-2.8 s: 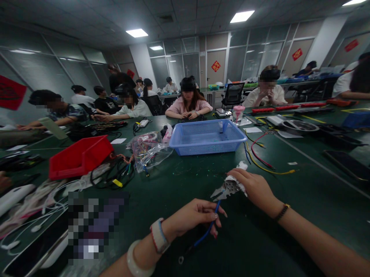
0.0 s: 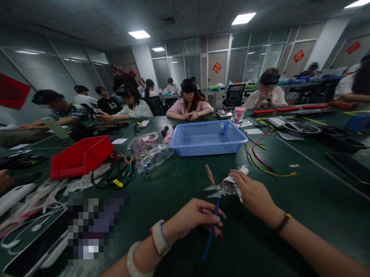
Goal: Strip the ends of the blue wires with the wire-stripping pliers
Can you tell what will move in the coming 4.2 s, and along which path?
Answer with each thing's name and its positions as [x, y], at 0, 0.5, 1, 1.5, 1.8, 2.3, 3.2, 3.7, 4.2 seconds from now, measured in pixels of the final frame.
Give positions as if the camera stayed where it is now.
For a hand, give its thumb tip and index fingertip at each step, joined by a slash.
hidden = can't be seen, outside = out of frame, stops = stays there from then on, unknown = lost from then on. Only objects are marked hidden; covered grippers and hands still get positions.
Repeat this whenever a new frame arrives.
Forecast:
blue wire with ring terminal: [216, 217] [216, 218] [216, 219] [216, 212] [214, 209] [214, 207] [205, 204] [210, 209] [204, 206]
wire-stripping pliers with white-wrapped handles: [229, 186] [226, 188] [230, 188] [242, 176] [248, 159] [245, 129] [245, 165] [233, 178] [233, 180]
left hand: [221, 222]/[225, 217] [223, 222]/[224, 216] [222, 222]/[224, 217] [221, 220]/[224, 216] [221, 216]/[223, 211] [220, 216]/[223, 211] [207, 192]/[207, 188] [214, 204]/[215, 201] [210, 196]/[215, 197]
right hand: [244, 188]/[230, 176] [240, 186]/[229, 177] [241, 188]/[231, 181] [249, 180]/[242, 175] [254, 162]/[249, 156] [252, 124]/[251, 126] [249, 169]/[244, 160] [245, 183]/[234, 173] [240, 185]/[235, 183]

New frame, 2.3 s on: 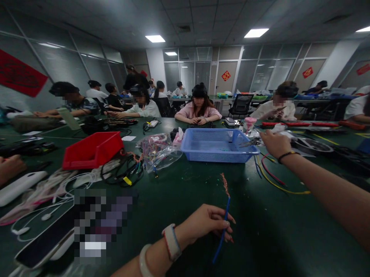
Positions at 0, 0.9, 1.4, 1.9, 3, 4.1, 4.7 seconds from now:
blue wire with ring terminal: [226, 217] [217, 212] [224, 219] [217, 215] [211, 207] [204, 187] [212, 195]
wire-stripping pliers with white-wrapped handles: [258, 140] [257, 177] [243, 189] [244, 191] [243, 218] [246, 213] [258, 183]
left hand: [234, 227]/[235, 223] [220, 201]/[219, 197] [228, 214]/[228, 211] [224, 206]/[228, 206] [219, 205]/[223, 209] [205, 184]/[208, 190] [214, 196]/[215, 201]
right hand: [266, 136]/[264, 138] [262, 182]/[256, 172] [255, 196]/[244, 183] [251, 197]/[246, 195] [245, 237]/[244, 243] [248, 222]/[236, 230] [253, 189]/[248, 178]

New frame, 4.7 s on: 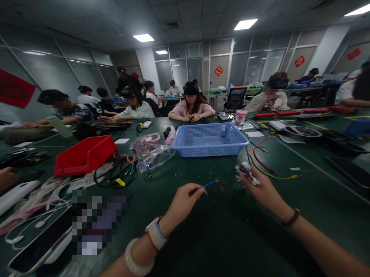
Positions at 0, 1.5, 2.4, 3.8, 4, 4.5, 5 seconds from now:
blue wire with ring terminal: [202, 188] [206, 193] [203, 192] [206, 194] stops
wire-stripping pliers with white-wrapped handles: [246, 172] [230, 187] [229, 187] [230, 188] stops
left hand: [203, 189]/[206, 193] [206, 195]/[209, 197] [205, 194]/[209, 197] [207, 196]/[210, 200] [208, 197]/[210, 202] [207, 198]/[211, 202] [209, 198]/[213, 200]
right hand: [241, 178]/[237, 169] [240, 186]/[229, 175] [238, 186]/[228, 174] [237, 184]/[231, 177] [238, 183]/[230, 177] [236, 187]/[232, 182] [238, 185]/[231, 178]

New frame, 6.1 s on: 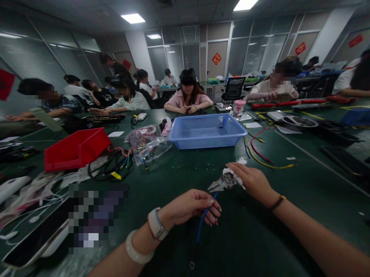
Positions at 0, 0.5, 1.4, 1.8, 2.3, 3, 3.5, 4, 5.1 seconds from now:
blue wire with ring terminal: [207, 209] [211, 206] [210, 206] [212, 205] [212, 207] [211, 205] [214, 205] [215, 206] [216, 208]
wire-stripping pliers with white-wrapped handles: [230, 178] [230, 178] [227, 177] [226, 179] [226, 182] [230, 182] [227, 181] [224, 181] [222, 184]
left hand: [216, 202]/[219, 209] [218, 205]/[220, 212] [217, 205]/[218, 209] [218, 207]/[217, 210] [218, 209]/[217, 213] [217, 208]/[219, 211] [219, 212]/[220, 216] [220, 214]/[220, 214] [222, 217]/[219, 217]
right hand: [238, 176]/[228, 166] [244, 178]/[226, 161] [238, 183]/[224, 160] [239, 186]/[223, 163] [236, 180]/[227, 174] [235, 182]/[228, 184] [239, 184]/[224, 172] [238, 188]/[221, 166] [235, 182]/[223, 173]

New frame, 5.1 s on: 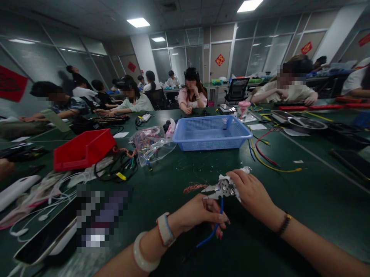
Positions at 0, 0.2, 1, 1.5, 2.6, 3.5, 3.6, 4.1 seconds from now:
blue wire with ring terminal: [221, 212] [223, 212] [218, 208] [213, 208] [217, 204] [214, 197] stops
wire-stripping pliers with white-wrapped handles: [227, 187] [229, 187] [241, 183] [240, 183] [237, 181] [240, 175] stops
left hand: [228, 222]/[224, 221] [226, 223]/[224, 222] [224, 212]/[225, 219] [219, 211]/[221, 219] [218, 211]/[220, 214] [219, 198]/[221, 201] stops
right hand: [240, 185]/[227, 175] [240, 181]/[232, 177] [248, 174]/[240, 170] [246, 175]/[239, 170] [248, 183]/[232, 170] [251, 179]/[239, 168] stops

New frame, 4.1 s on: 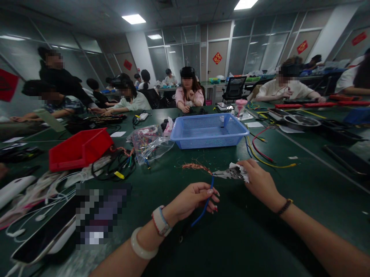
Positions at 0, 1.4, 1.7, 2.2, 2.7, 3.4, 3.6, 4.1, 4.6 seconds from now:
blue wire with ring terminal: [210, 192] [211, 201] stops
wire-stripping pliers with white-wrapped handles: [236, 172] [238, 173] [233, 177] [230, 183] [231, 183] [232, 180] [232, 182] stops
left hand: [215, 192]/[217, 194] [214, 200]/[219, 209] [216, 203]/[221, 212] [217, 205]/[221, 214] [216, 206]/[222, 214] [215, 198]/[222, 206] [214, 198]/[223, 207] [213, 199]/[221, 209] [215, 202]/[223, 210]
right hand: [248, 175]/[237, 166] [248, 172]/[237, 160] [245, 179]/[229, 165] [239, 181]/[225, 170] [237, 181]/[227, 172] [242, 178]/[229, 167] [242, 183]/[225, 169] [241, 188]/[222, 168] [240, 185]/[226, 175]

